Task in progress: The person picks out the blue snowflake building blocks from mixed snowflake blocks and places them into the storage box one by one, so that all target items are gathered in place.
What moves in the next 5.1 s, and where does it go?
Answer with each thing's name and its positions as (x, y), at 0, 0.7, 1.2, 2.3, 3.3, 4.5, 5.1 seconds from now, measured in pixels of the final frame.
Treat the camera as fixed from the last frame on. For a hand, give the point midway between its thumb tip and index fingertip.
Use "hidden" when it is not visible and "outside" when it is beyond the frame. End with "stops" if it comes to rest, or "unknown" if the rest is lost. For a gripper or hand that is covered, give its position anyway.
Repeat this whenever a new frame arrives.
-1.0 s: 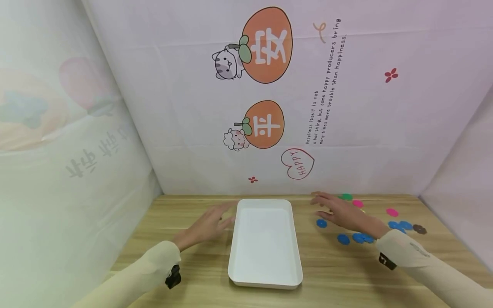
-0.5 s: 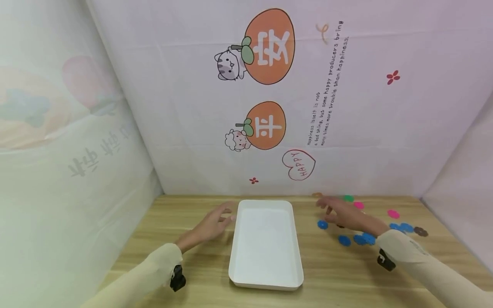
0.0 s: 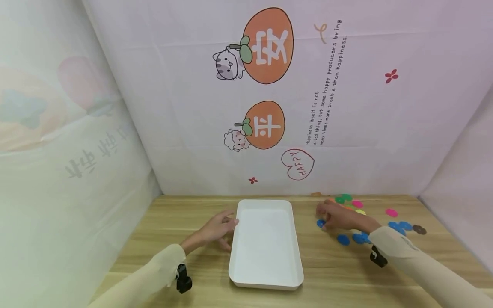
blue snowflake block: (320, 223) (322, 223) (315, 213) (276, 202) (252, 213) (246, 213) (248, 212)
right hand: (324, 222) (326, 223) (318, 209) (282, 201) (258, 211) (254, 212) (266, 202)

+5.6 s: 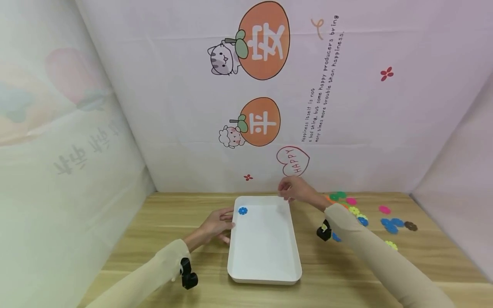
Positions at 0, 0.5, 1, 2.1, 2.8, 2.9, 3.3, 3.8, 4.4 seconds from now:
blue snowflake block: (337, 237) (337, 237) (337, 237) (328, 226) (315, 213) (310, 209) (291, 200) (270, 198) (251, 209)
right hand: (285, 194) (310, 202) (332, 220) (334, 229) (320, 210) (316, 209) (298, 199) (277, 197) (257, 207)

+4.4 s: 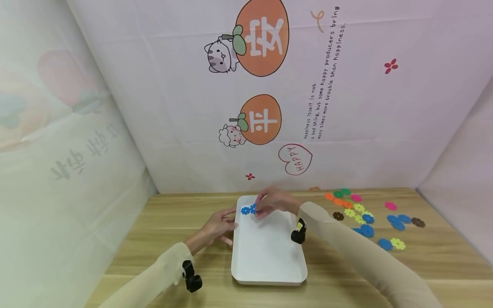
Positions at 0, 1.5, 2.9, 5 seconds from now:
blue snowflake block: (253, 209) (243, 222) stops
right hand: (260, 207) (251, 219) (292, 197) (371, 218)

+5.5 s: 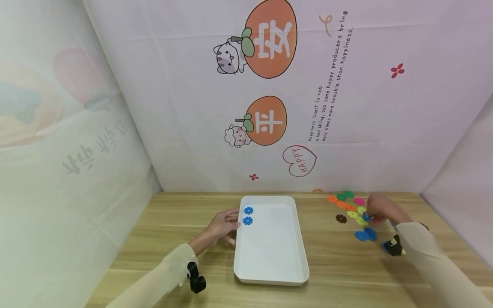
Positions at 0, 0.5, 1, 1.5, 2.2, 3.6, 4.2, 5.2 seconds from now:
blue snowflake block: (352, 215) (334, 208) (316, 202) (291, 200) (267, 207) (247, 230) stops

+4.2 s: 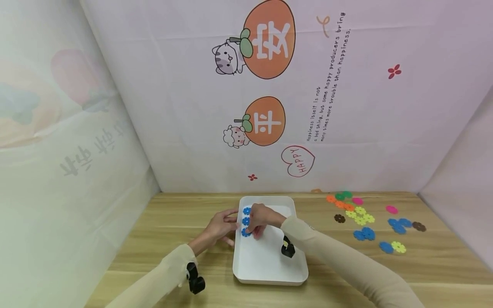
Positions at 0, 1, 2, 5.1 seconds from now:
right hand: (253, 230) (258, 221) (298, 200) unknown

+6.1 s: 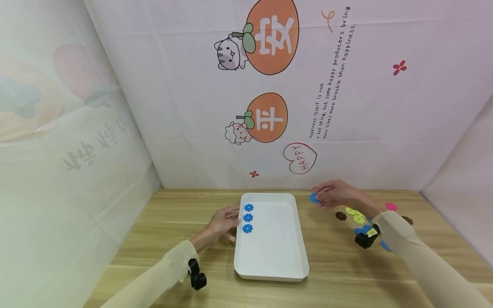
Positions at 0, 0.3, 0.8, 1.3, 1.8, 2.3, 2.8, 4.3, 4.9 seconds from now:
blue snowflake block: (314, 198) (306, 199) (286, 202) (266, 214) (253, 225) (246, 236) stops
right hand: (319, 196) (311, 196) (293, 201) (274, 212) (258, 222) (253, 231) (255, 233) (262, 221) (280, 213)

